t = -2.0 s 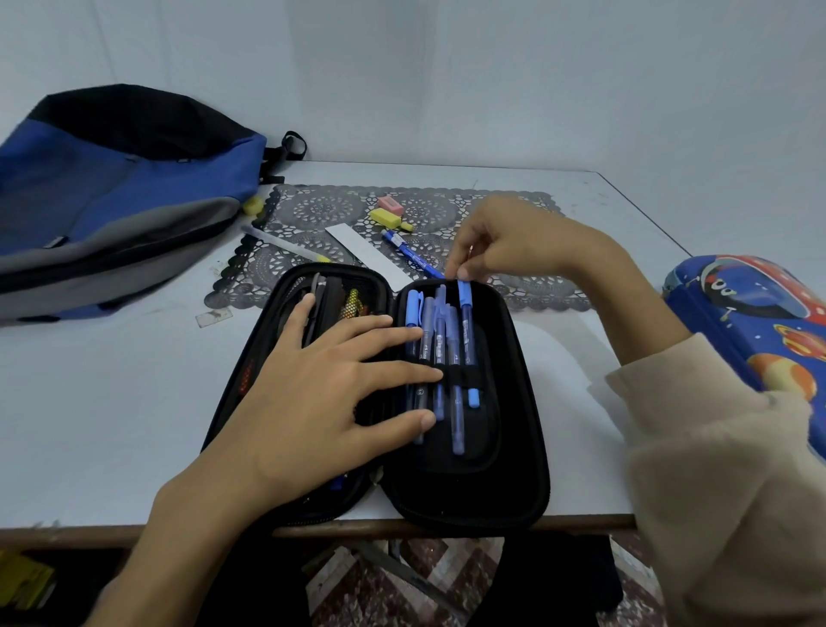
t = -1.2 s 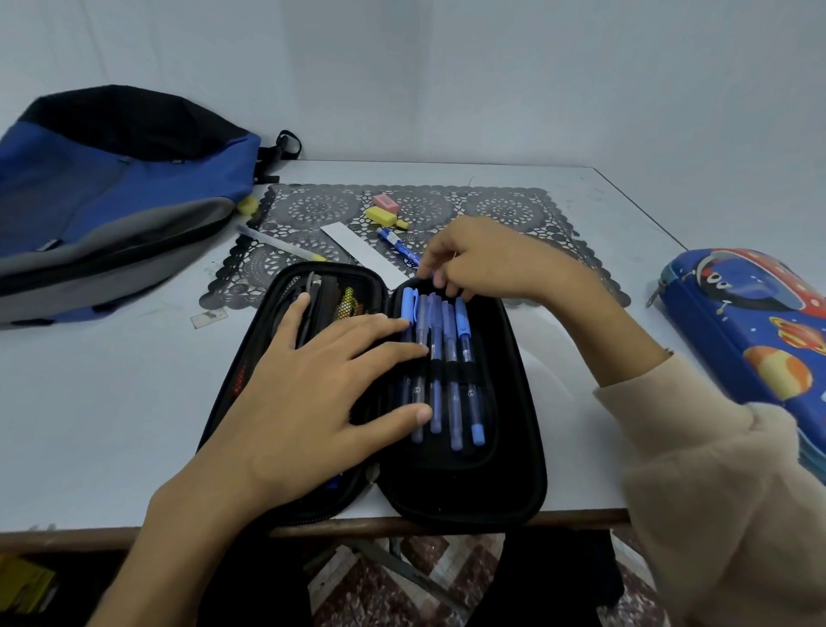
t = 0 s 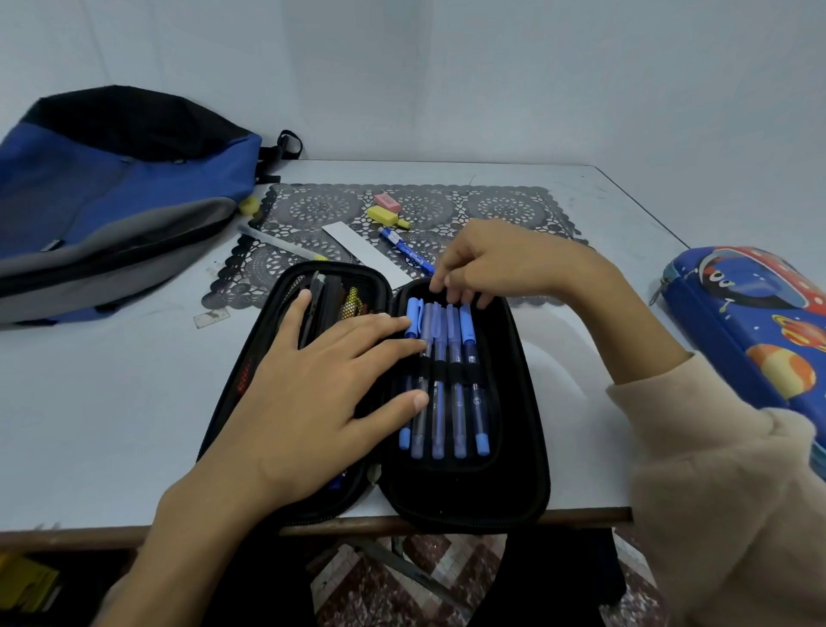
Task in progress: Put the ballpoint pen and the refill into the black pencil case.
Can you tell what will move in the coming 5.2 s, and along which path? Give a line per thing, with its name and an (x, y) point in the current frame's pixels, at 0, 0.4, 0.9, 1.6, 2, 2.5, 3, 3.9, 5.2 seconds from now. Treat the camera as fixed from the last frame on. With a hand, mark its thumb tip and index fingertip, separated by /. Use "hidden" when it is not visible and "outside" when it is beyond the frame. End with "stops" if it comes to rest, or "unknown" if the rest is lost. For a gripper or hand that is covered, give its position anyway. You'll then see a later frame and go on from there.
red and white ruler: (365, 255) (365, 255) (365, 255) (360, 219) (447, 234) (431, 396) (413, 474) stops
dark blue ballpoint pen: (409, 252) (409, 252) (409, 252) (409, 252) (409, 252) (409, 252) (409, 252) (272, 176) (526, 301)
clear refill with yellow tip: (283, 243) (283, 243) (283, 243) (283, 243) (283, 243) (283, 243) (283, 243) (283, 243) (510, 297)
translucent pen with light blue cap: (409, 374) (394, 354) stops
left hand: (428, 383)/(430, 340) (426, 384)/(429, 338) (422, 355)/(451, 303) (421, 358)/(434, 327) (423, 354)/(437, 319) (418, 351)/(434, 315) (420, 349)/(436, 315) (430, 387)/(435, 341) (523, 460)/(526, 375)
right hand: (453, 273)/(431, 290) (410, 283)/(451, 302) (424, 262)/(405, 245) (378, 237)/(387, 229) (465, 238)/(462, 202) (432, 377)/(424, 346) (437, 304)/(428, 304) (299, 210)/(320, 207) (503, 260)/(461, 279)

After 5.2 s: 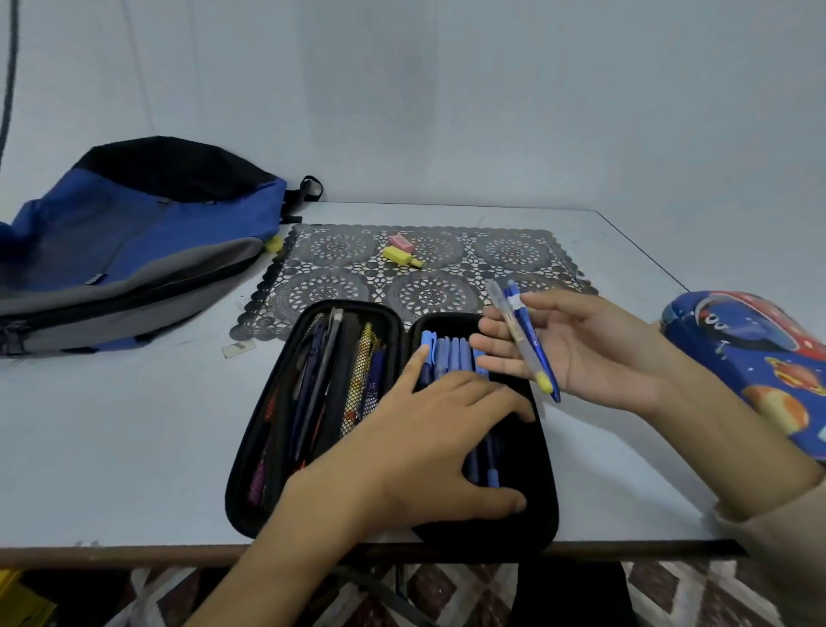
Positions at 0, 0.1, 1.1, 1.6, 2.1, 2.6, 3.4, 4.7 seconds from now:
dark blue ballpoint pen: (533, 340) (538, 347) (439, 441) stops
clear refill with yellow tip: (519, 336) (523, 343) (427, 488) stops
yellow eraser: (396, 256) (396, 256) (396, 256) (396, 256) (391, 252) (403, 253) (491, 325) (429, 332)
translucent pen with light blue cap: (472, 399) (472, 399) (472, 399) (472, 399) (472, 399) (472, 399) (471, 382) hidden
translucent pen with light blue cap: (427, 356) (427, 356) (427, 356) (427, 356) (427, 356) (427, 356) (430, 392) hidden
left hand: (533, 490)/(534, 409) (526, 479)/(523, 417) (411, 400)/(425, 379) (516, 449)/(536, 382) (251, 391)/(271, 347) (253, 390)/(286, 364) (501, 323)/(483, 317) (400, 304)/(423, 299)
right hand: (511, 301)/(472, 318) (518, 305)/(478, 318) (521, 347)/(463, 358) (510, 267)/(478, 263) (397, 248)/(399, 246) (406, 248)/(408, 240) (489, 314)/(482, 315) (445, 344)/(422, 352)

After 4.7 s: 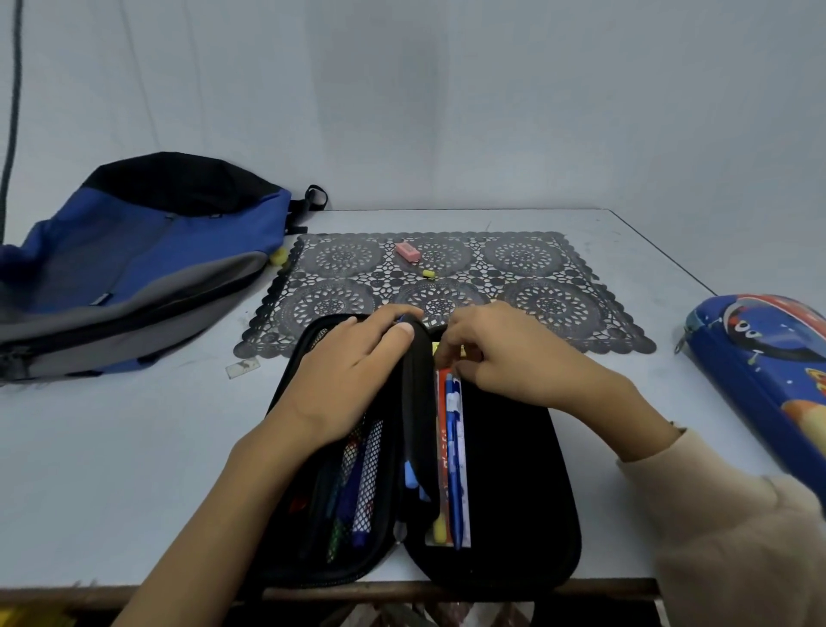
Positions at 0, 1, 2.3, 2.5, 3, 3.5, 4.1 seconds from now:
pink eraser: (407, 252) (406, 250) (495, 349) (495, 351) stops
small yellow cap: (429, 274) (429, 274) (429, 274) (429, 274) (429, 274) (437, 310) (451, 363)
right hand: (454, 359)/(431, 368) (386, 275)/(393, 253) (483, 353)/(494, 346) (483, 359)/(502, 356) (448, 300)/(469, 306) (444, 280)/(428, 284) (444, 351)/(436, 343)

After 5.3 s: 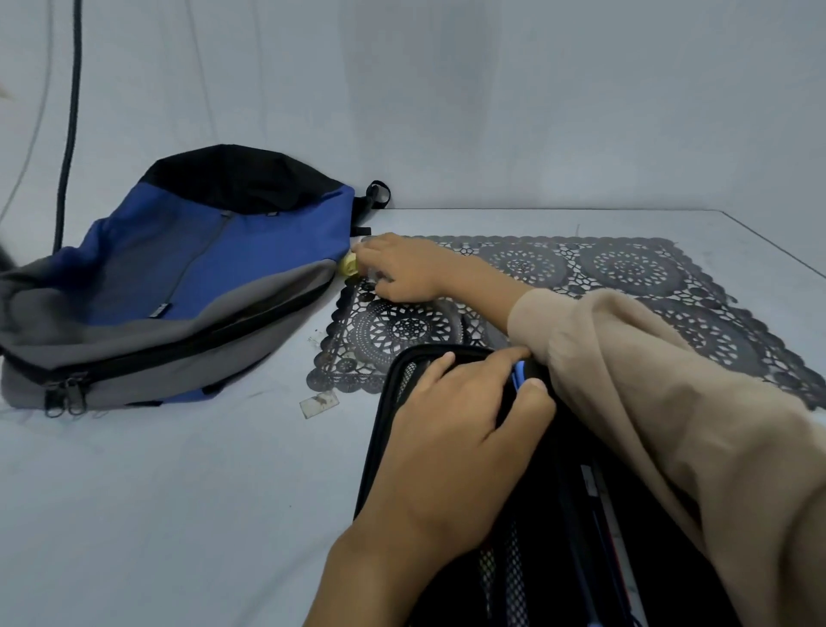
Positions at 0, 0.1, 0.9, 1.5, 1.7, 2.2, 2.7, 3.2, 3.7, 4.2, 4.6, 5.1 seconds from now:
black pencil case with dinosaur lid: (542, 504) (553, 515) (546, 517) (573, 540) (564, 559) (556, 547) (537, 530) (523, 536) (513, 526) (533, 442) (549, 417) (583, 439)
red and white ruler: (612, 537) (612, 537) (612, 537) (612, 537) (612, 537) (612, 537) (612, 537) outside outside hidden hidden hidden
dark blue ballpoint pen: (603, 543) (603, 543) (603, 543) (603, 543) (603, 543) (603, 543) (603, 543) outside outside hidden hidden hidden
clear refill with yellow tip: outside outside outside outside outside outside outside outside outside (429, 497) (449, 433) (454, 448)
yellow eraser: (580, 399) (580, 399) (580, 399) (580, 399) (580, 399) (580, 399) (580, 399) (585, 391) (607, 400) (671, 438) (689, 474) (731, 485)
pink eraser: (621, 400) (621, 400) (621, 400) (621, 400) (621, 400) (621, 400) (621, 400) (633, 401) (660, 418) (695, 479) (684, 525) (732, 533)
translucent pen with light blue cap: hidden hidden hidden hidden hidden hidden (610, 483) (654, 522) (630, 530) (544, 486) (536, 471) (564, 481)
translucent pen with light blue cap: hidden hidden hidden hidden hidden hidden (564, 505) (559, 496) (545, 494) (539, 437) (560, 424) (585, 438)
translucent blue pen: hidden hidden hidden hidden hidden hidden hidden (579, 500) (560, 499) (543, 449) (555, 439) (580, 452)
translucent blue pen: hidden hidden hidden hidden hidden hidden hidden (603, 504) (583, 506) (548, 460) (551, 452) (579, 462)
translucent blue pen: hidden hidden hidden hidden hidden hidden hidden (628, 507) (607, 512) (551, 470) (551, 462) (576, 471)
left hand: (548, 380)/(563, 349) (549, 377)/(564, 341) (540, 369)/(553, 372) (542, 381)/(549, 338) (543, 382)/(551, 341) (553, 384)/(555, 352) (653, 382)/(592, 362) (554, 390)/(515, 333) (407, 431)/(379, 441) (498, 286)/(493, 301) (586, 258)/(578, 262) (575, 396)/(544, 302)
right hand: (378, 280)/(365, 267) (381, 283)/(378, 276) (377, 286)/(352, 250) (429, 313)/(436, 296) (485, 301)/(509, 290) (582, 452)/(609, 432) (690, 330)/(655, 358) (648, 397)/(632, 377) (643, 379)/(665, 404) (680, 398)/(660, 406) (690, 307)/(671, 275) (657, 374)/(677, 322)

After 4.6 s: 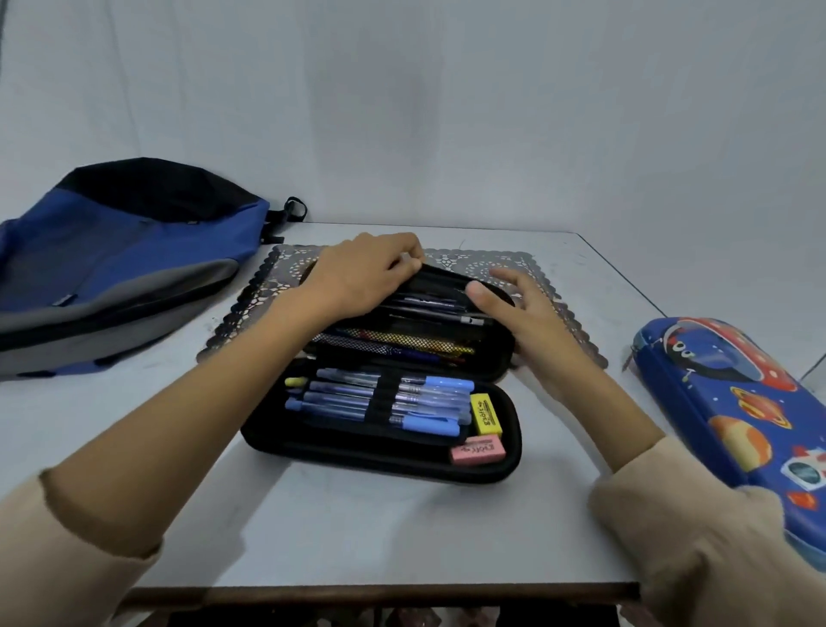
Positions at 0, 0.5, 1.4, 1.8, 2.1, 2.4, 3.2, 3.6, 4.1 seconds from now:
black pencil case with dinosaur lid: (391, 378) (391, 380) (383, 408) (400, 335) (400, 330) (392, 331) (402, 329) stops
pink eraser: (478, 450) (482, 438) (480, 455) (488, 370) (476, 358) hidden hidden hidden hidden
left hand: (417, 256)/(419, 260) (375, 344)/(374, 284) (319, 387)/(308, 345) (339, 308)/(329, 285) (354, 307)/(343, 293) (355, 309)/(344, 291) (304, 315)/(351, 302) (301, 313)/(325, 317) (307, 315)/(329, 310)
right hand: (467, 287)/(479, 270) (443, 333)/(457, 296) (453, 383)/(472, 336) (466, 305)/(472, 273) (449, 303)/(455, 277) (367, 269)/(376, 259) (365, 284)/(372, 294) stops

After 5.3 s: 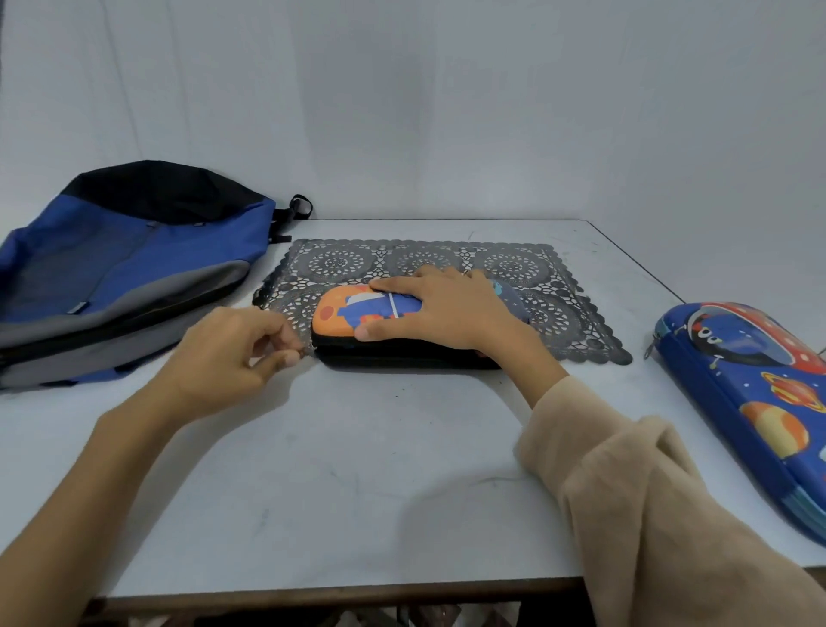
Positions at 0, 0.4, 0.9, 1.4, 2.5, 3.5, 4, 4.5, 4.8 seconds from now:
black pencil case with dinosaur lid: (421, 323) (421, 326) (420, 327) (422, 323) (424, 324) (416, 324) (425, 344) (455, 352) (458, 353)
left hand: (297, 356)/(295, 358) (348, 367)/(347, 373) (344, 368)/(342, 373) (428, 276)/(426, 284) (430, 291)/(426, 285) (363, 247)/(375, 279) (410, 321)/(401, 291) (413, 277)/(377, 260) (425, 287)/(427, 293)
right hand: (359, 328)/(370, 280) (359, 331)/(369, 286) (361, 356)/(363, 350) (367, 360)/(369, 362) (541, 323)/(536, 319) (522, 267)/(516, 301) (492, 248)/(482, 275) (505, 269)/(486, 281) (478, 279)/(450, 299)

